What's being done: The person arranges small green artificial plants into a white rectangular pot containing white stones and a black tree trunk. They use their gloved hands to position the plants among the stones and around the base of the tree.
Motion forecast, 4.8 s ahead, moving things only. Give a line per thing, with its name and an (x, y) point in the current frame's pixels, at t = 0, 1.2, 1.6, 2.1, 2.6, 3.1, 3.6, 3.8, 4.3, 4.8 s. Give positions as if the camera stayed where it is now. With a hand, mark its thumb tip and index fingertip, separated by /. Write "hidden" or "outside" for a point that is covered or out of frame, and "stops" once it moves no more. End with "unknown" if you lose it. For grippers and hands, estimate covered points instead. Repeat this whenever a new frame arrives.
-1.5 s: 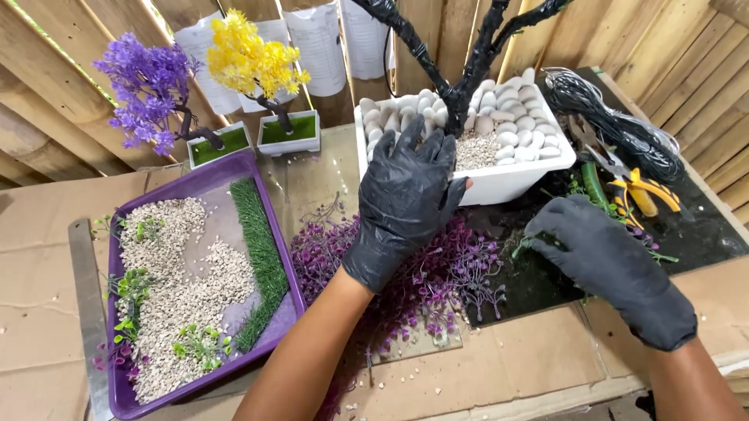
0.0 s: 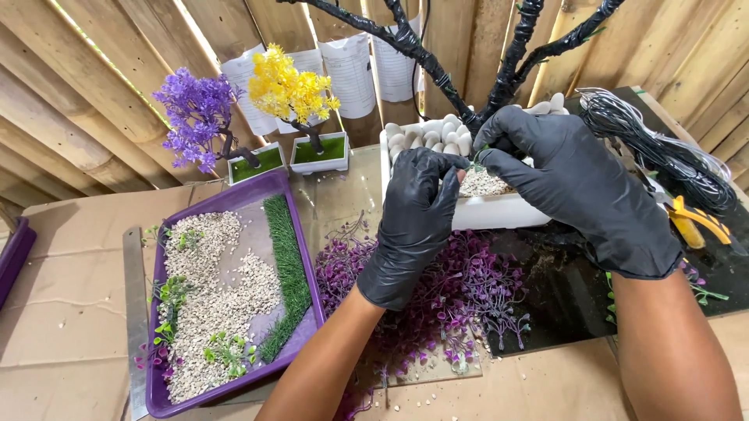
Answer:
small green artificial sprig: (480, 161) (510, 137) (506, 138) (505, 137) (505, 137) (504, 137) hidden hidden hidden hidden
left hand: (456, 166)/(459, 164) (492, 202)/(483, 168) stops
right hand: (485, 152)/(482, 148) (507, 141)/(518, 112) (515, 134)/(522, 114) (509, 142)/(517, 115) (520, 130)/(522, 115) (520, 131)/(511, 117) (497, 145)/(497, 138) (506, 141)/(501, 131) (499, 142)/(502, 131) (500, 142)/(502, 129)

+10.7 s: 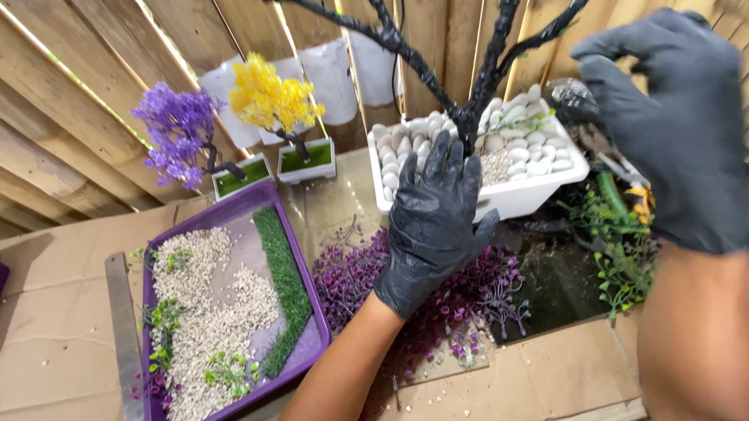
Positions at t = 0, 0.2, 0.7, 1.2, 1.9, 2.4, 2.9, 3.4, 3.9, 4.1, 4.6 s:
small green artificial sprig: hidden hidden hidden (654, 142) (527, 183) (619, 135) (529, 185) (430, 149) (449, 123) (436, 123) (439, 128)
branching green artificial sprig: hidden hidden hidden hidden hidden (532, 229) (553, 288) stops
left hand: (493, 214)/(475, 153) (492, 216)/(476, 160) (486, 210)/(474, 160) (505, 207)/(468, 138) (491, 191)/(481, 189) (514, 216)/(503, 214) (503, 194)/(507, 158) (443, 169)/(450, 161) (473, 132)/(474, 127) (468, 130)/(462, 128) (466, 131)/(458, 128)
right hand: (588, 54)/(584, 44) (653, 31)/(642, 26) (585, 215)/(587, 199) (683, 131)/(677, 128) (533, 167)/(527, 166) (650, 122)/(632, 125) (550, 172)/(542, 177) (517, 183)/(541, 152) (513, 181)/(522, 165) (510, 182)/(523, 162) (512, 187)/(519, 167)

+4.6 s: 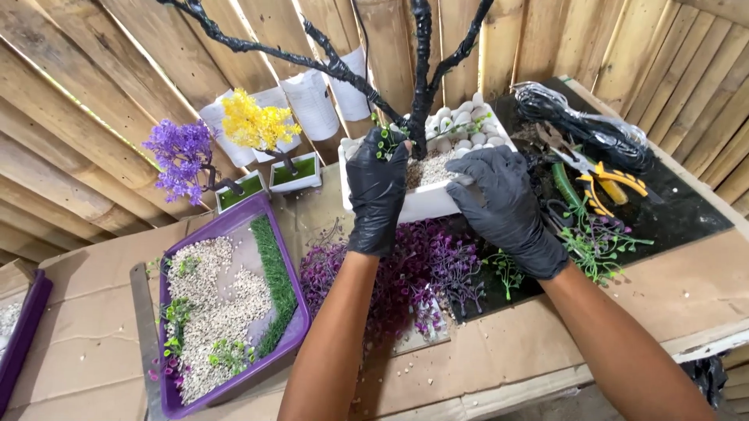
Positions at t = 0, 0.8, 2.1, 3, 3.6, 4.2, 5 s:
small green artificial sprig: (387, 137) (385, 137) (407, 140) (427, 146) (427, 164) (421, 171) (427, 179)
left hand: (411, 137)/(403, 136) (407, 140)/(400, 134) (412, 147)/(406, 146) (413, 149)/(418, 144) (399, 158)/(408, 131) (415, 142)/(409, 147) (409, 139)/(403, 147)
right hand: (446, 182)/(447, 164) (448, 178)/(452, 165) (444, 182)/(453, 170) (446, 186)/(453, 179) (448, 188)/(452, 176) (449, 183)/(455, 175) (449, 186)/(460, 177)

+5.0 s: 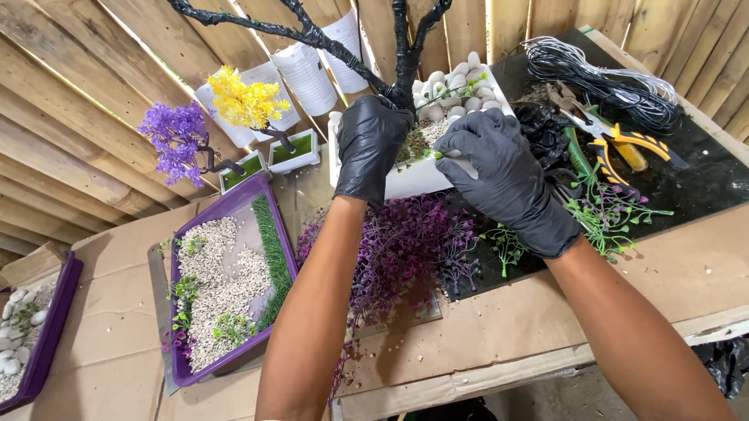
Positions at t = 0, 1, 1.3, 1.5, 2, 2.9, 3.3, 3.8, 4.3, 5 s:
branching green artificial sprig: (503, 244) (503, 244) (503, 244) (507, 245) (483, 186) (346, 149) (232, 70) (309, 78) (320, 83) (336, 82)
small green leafy sprig piece: hidden hidden hidden hidden hidden (493, 78) (486, 89) (463, 105) (477, 120) (476, 122)
left hand: (396, 108)/(392, 117) (393, 121)/(394, 131) (523, 265)/(489, 244) (480, 236)/(476, 244) (454, 204)/(450, 211) (357, 167)/(353, 192) (323, 82)/(307, 62) (360, 88)/(353, 82) (361, 94)/(357, 96) (373, 89)/(367, 80)
right hand: (434, 157)/(445, 146) (478, 144)/(452, 126) (497, 128)/(470, 119) (495, 126)/(474, 117) (508, 117)/(495, 103) (514, 96)/(515, 87) (509, 108)/(506, 86) (473, 125)/(469, 112) (480, 128)/(475, 112) (475, 124)/(472, 114)

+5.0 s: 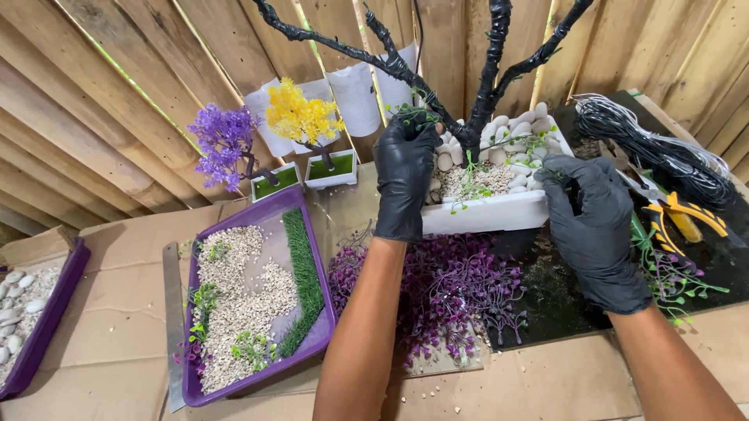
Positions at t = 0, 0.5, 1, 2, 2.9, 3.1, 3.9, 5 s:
small green leafy sprig piece: (552, 175) (551, 176) (552, 175) (553, 174) (552, 170) (556, 170) (561, 172) (567, 170)
left hand: (440, 124)/(436, 114) (440, 125)/(435, 123) (437, 127)/(437, 124) (436, 118)/(427, 123) (427, 118)/(419, 122) (421, 120)/(414, 123) (402, 123)/(386, 119) (542, 309)/(546, 306)
right hand: (550, 177)/(550, 167) (552, 178)/(552, 166) (551, 176)/(553, 166) (551, 170)/(557, 153) (549, 165)/(556, 146) (550, 167)/(557, 147) (559, 167)/(569, 147) (563, 175)/(576, 159)

